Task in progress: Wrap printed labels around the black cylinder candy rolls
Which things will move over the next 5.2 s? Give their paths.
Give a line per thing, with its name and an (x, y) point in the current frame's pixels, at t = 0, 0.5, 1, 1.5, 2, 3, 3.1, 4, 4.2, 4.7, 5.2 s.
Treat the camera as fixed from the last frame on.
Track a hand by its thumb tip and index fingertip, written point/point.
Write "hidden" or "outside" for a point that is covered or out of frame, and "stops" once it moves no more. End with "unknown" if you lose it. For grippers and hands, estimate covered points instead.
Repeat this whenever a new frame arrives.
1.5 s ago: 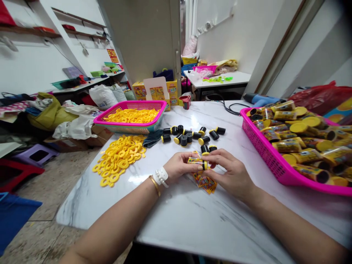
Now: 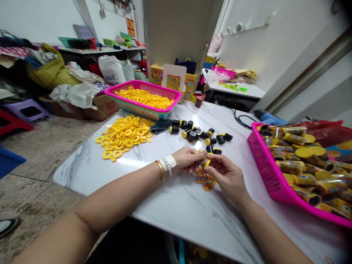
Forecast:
black cylinder candy roll with yellow cap: (205, 162) (208, 167) (208, 168) (207, 168) (209, 158) outside hidden hidden hidden hidden hidden
yellow printed label sleeve: (202, 161) (206, 166) (207, 166) (206, 166) (207, 157) (206, 262) hidden hidden hidden hidden hidden
yellow printed label sleeve: hidden hidden hidden hidden hidden (199, 155) (199, 154) (209, 164) (211, 163) (212, 160) (213, 158)
left hand: (212, 151)/(203, 165) (213, 153)/(207, 168) (213, 154)/(207, 168) (213, 152)/(208, 169) (212, 154)/(206, 157) (202, 177)/(200, 170) (201, 175)/(200, 174) (207, 166)/(205, 172) (212, 164)/(205, 162) (207, 154)/(200, 154) (212, 150)/(207, 159)
right hand: (206, 169)/(207, 158) (215, 168)/(214, 166) (214, 170)/(215, 165) (210, 174)/(208, 173) (210, 165)/(212, 160) outside outside (211, 161)/(212, 171) (211, 164)/(213, 171) (217, 162)/(216, 168) (221, 157)/(215, 167)

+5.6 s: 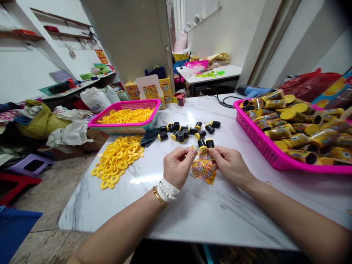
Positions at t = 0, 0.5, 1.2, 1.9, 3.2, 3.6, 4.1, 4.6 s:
black cylinder candy roll with yellow cap: (210, 144) (210, 144) (217, 148) (207, 152) (207, 156) (201, 158) (198, 156) (198, 155)
yellow printed label sleeve: (202, 154) (198, 154) (195, 153) stops
left hand: (197, 150)/(197, 154) (203, 155)/(199, 161) (193, 151)/(193, 151) (194, 152)/(194, 150) (202, 156)/(201, 152) (203, 162)/(200, 155) (200, 157)/(201, 154) (201, 157)/(198, 154)
right hand: (208, 149)/(209, 160) (214, 139)/(208, 135) (217, 153)/(215, 142) (206, 155)/(209, 149) (205, 162)/(207, 151) (207, 162)/(204, 152) (203, 161)/(201, 154) (202, 160)/(204, 155)

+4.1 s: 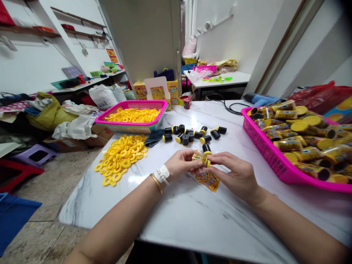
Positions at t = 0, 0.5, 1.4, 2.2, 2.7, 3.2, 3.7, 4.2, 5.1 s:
black cylinder candy roll with yellow cap: (203, 161) (203, 159) (203, 160) (205, 163) (202, 162) (207, 170) (204, 160) (204, 161) (207, 162)
yellow printed label sleeve: (199, 159) (200, 159) (200, 160) (201, 162) (199, 162) (204, 168) (201, 159) (200, 160) (205, 161)
left hand: (205, 162)/(206, 159) (207, 162)/(203, 158) (210, 167)/(206, 158) (210, 164)/(205, 162) (207, 161)/(204, 160) (205, 166)/(207, 171) (210, 161)/(207, 161) (207, 161)/(204, 160) (210, 166)/(211, 159)
right hand: (208, 166)/(207, 159) (207, 165)/(209, 160) (206, 162)/(208, 161) (207, 168)/(210, 162) (208, 166)/(206, 158) (212, 172)/(211, 166) (207, 168)/(209, 163) (206, 169)/(207, 162) (208, 163)/(206, 167)

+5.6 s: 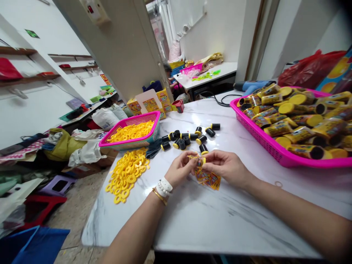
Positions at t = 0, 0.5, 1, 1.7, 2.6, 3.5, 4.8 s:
black cylinder candy roll with yellow cap: (199, 161) (199, 165) (200, 164) (202, 163) (200, 167) stops
yellow printed label sleeve: (197, 161) (197, 163) (197, 163) (200, 163) (198, 167) stops
left hand: (199, 160)/(201, 156) (200, 166)/(203, 160) (201, 162)/(200, 168) (201, 160)/(201, 166) (198, 159)/(200, 166) (196, 169)/(204, 163) (199, 158)/(199, 165)
right hand: (203, 166)/(202, 161) (202, 161)/(204, 167) (199, 167)/(204, 168) (200, 167)/(201, 161) (204, 171)/(199, 161) (206, 171)/(202, 164) (206, 173)/(204, 166)

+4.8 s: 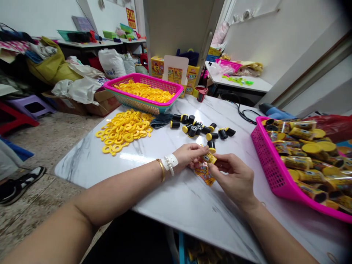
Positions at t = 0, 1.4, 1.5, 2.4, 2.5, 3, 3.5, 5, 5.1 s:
black cylinder candy roll with yellow cap: (209, 158) (214, 221) (212, 253) hidden hidden hidden hidden hidden hidden
yellow printed label sleeve: (208, 158) (212, 219) (208, 249) hidden hidden hidden hidden hidden hidden
black cylinder candy roll with yellow cap: (211, 146) (211, 146) (211, 146) (211, 146) (211, 146) (211, 146) (211, 146) (221, 147) (215, 152)
yellow printed label sleeve: hidden hidden (201, 152) (210, 158) (211, 158) (215, 151) (215, 153) (198, 147) (199, 146)
left hand: (216, 149)/(206, 156) (212, 151)/(202, 154) (207, 160)/(199, 157) (213, 162)/(211, 155) (216, 158)/(208, 152) (214, 154)/(207, 154) (213, 150)/(211, 154) (200, 144)/(195, 142) (200, 144)/(195, 142)
right hand: (211, 165)/(213, 158) (225, 229)/(217, 225) outside (215, 159)/(214, 160) (216, 157)/(217, 158) (218, 153)/(217, 163) (222, 152)/(216, 161) (223, 150)/(219, 144) (217, 156)/(211, 145)

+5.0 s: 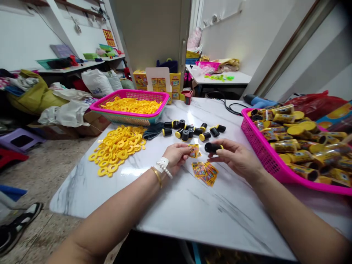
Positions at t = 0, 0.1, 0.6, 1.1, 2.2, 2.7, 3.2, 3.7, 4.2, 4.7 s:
black cylinder candy roll with yellow cap: (213, 147) (208, 153) (211, 152) (209, 154) (213, 155) (214, 165) (215, 159) (209, 165) (212, 143) (207, 148)
yellow printed label sleeve: (193, 150) (194, 149) (198, 150) (198, 150) (197, 151) (201, 152) (206, 147) (201, 149) (198, 149) (196, 149)
left hand: (194, 147)/(189, 146) (194, 147)/(189, 146) (202, 150)/(192, 149) (202, 148)/(194, 147) (201, 151)/(197, 148) (196, 142)/(193, 141) (202, 148)/(200, 151) (203, 148)/(198, 152) (196, 149)/(195, 149) (195, 147)/(195, 148)
right hand: (215, 150)/(212, 144) (211, 157)/(204, 147) (208, 154)/(206, 150) (207, 157)/(207, 151) (212, 149)/(209, 151) (205, 152)/(206, 158) (211, 145)/(208, 152) (203, 152)/(202, 158) (216, 146)/(215, 141) (211, 152)/(211, 144)

